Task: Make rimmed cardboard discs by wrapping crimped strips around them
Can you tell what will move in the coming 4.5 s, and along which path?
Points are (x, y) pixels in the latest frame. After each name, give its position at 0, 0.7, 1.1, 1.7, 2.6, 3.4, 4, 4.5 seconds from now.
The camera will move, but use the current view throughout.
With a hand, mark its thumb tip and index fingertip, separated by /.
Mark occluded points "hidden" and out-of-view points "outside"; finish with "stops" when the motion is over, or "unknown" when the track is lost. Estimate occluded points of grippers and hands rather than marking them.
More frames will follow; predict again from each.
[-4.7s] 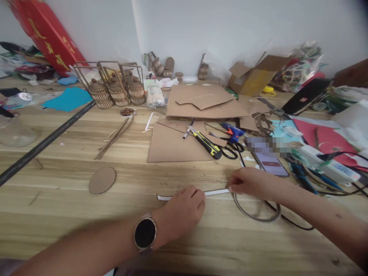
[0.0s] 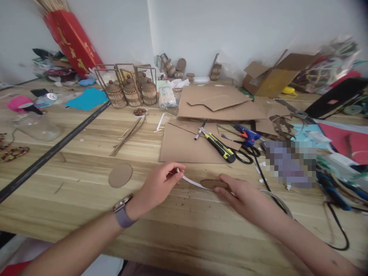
round cardboard disc: (215, 186) (221, 183) (225, 181) (220, 179) (212, 175) (202, 163) stops
crimped cardboard strip: (195, 183) hidden hidden hidden (225, 194) (219, 191) stops
thin roll of white tape: (277, 205) (277, 205) (277, 205) (277, 205) (272, 202) (274, 210) (275, 216) (277, 219)
left hand: (182, 172)/(185, 171) (212, 173)/(219, 162) (222, 181)/(221, 180) (226, 182)/(225, 186) (209, 166)/(208, 167) (197, 156)/(190, 154) (194, 155)/(189, 151) (194, 156)/(192, 151)
right hand: (217, 186)/(214, 188) (215, 184)/(212, 186) (214, 185)/(214, 192) (216, 186)/(215, 192) (251, 202)/(250, 205) (253, 208)/(254, 210) (254, 211)/(254, 212) (256, 213)/(256, 213)

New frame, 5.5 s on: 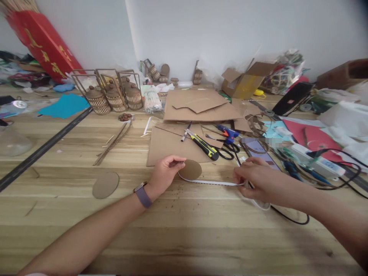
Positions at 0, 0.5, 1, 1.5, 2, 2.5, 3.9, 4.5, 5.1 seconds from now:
round cardboard disc: (190, 170) (192, 171) (197, 175) (196, 175) (198, 178) (198, 179) (171, 159) stops
crimped cardboard strip: (209, 182) (212, 183) (206, 179) (205, 180) (199, 183) (197, 183) (155, 174) (143, 185) (146, 185)
thin roll of white tape: (258, 196) (254, 195) (235, 168) (233, 166) hidden hidden (204, 187) (204, 177) (205, 180)
left hand: (184, 163)/(185, 160) (186, 165)/(189, 163) (191, 168)/(198, 169) (190, 168)/(197, 170) (195, 171)/(196, 165) (197, 170)/(197, 175) (202, 174)/(208, 170) (189, 181)/(186, 190) (189, 186)/(188, 194)
right hand: (243, 187)/(241, 188) (242, 186)/(241, 187) (225, 168)/(222, 170) (225, 166)/(222, 168) (209, 169)/(207, 172) (203, 169)/(200, 169) (206, 179)/(213, 180) (207, 183)/(208, 186) (205, 186)/(204, 188)

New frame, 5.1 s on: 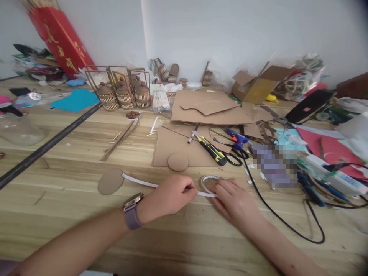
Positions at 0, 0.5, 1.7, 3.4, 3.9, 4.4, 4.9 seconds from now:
crimped cardboard strip: (151, 185) (153, 178) (145, 176) (144, 183) (145, 187) (148, 190) (136, 171)
black scissors: (233, 154) (233, 154) (230, 155) (213, 229) (203, 224) (204, 224) (248, 214)
left hand: (195, 190)/(193, 199) (186, 192)/(187, 198) (192, 190)/(191, 194) (191, 186)/(192, 188) (190, 193)/(194, 190) (192, 197)/(196, 192) (176, 175)/(179, 177)
right hand: (212, 192)/(210, 193) (237, 195)/(233, 192) (228, 155)/(231, 151) (225, 229)/(199, 231) (204, 221)/(189, 221) (201, 223)/(188, 217) (239, 215)/(238, 203)

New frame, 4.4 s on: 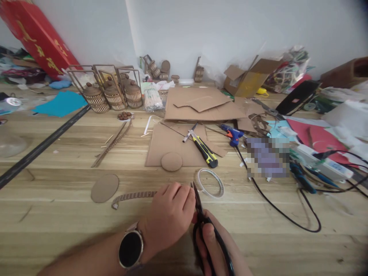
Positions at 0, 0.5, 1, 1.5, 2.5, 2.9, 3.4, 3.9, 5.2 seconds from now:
crimped cardboard strip: (144, 195) (131, 175) (143, 172) (145, 185) (143, 192) (183, 185) (181, 180) (183, 185) (185, 190)
thin roll of white tape: (210, 183) (210, 183) (206, 181) (207, 177) (205, 176) (205, 176) (205, 177) (209, 179) (202, 184)
black scissors: (203, 225) (246, 209) (258, 196) stops
left hand: (190, 198)/(193, 192) (173, 175)/(176, 177) (185, 177)/(186, 186) (188, 189)/(188, 193) (189, 190)/(189, 190) (189, 188)/(188, 188) (187, 181)/(189, 182) (187, 188)/(188, 188) (192, 193)/(193, 193)
right hand: (200, 224)/(188, 217) (237, 210)/(236, 198) (203, 189)/(207, 185) (202, 184)/(203, 189) (200, 188)/(198, 190) (200, 187)/(199, 191) (199, 189)/(198, 192) (201, 189)/(198, 187) (196, 193)/(196, 199)

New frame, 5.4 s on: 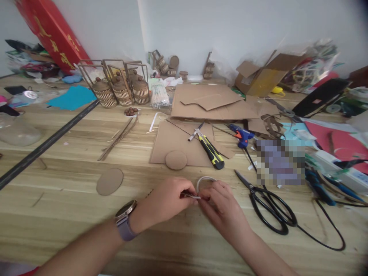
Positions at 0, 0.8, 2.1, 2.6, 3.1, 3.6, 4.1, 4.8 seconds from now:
crimped cardboard strip: (191, 196) (152, 191) (134, 187) (141, 209) (144, 205) (139, 192) (146, 197) (213, 170)
thin roll of white tape: (208, 186) (209, 187) (206, 183) (195, 183) (202, 184) (236, 167) (230, 152) (230, 152)
left hand: (194, 199)/(194, 200) (190, 199)/(193, 204) (179, 187)/(185, 189) (200, 198)/(202, 201) (203, 203)/(202, 209) (194, 200)/(203, 194) (187, 192)/(195, 192) (173, 181)/(171, 192)
right hand: (200, 194)/(200, 201) (204, 195)/(201, 203) (211, 190)/(220, 173) (198, 206)/(209, 186) (209, 196)/(214, 181) (237, 173)/(241, 165) (191, 194)/(192, 198) (252, 153)/(253, 173)

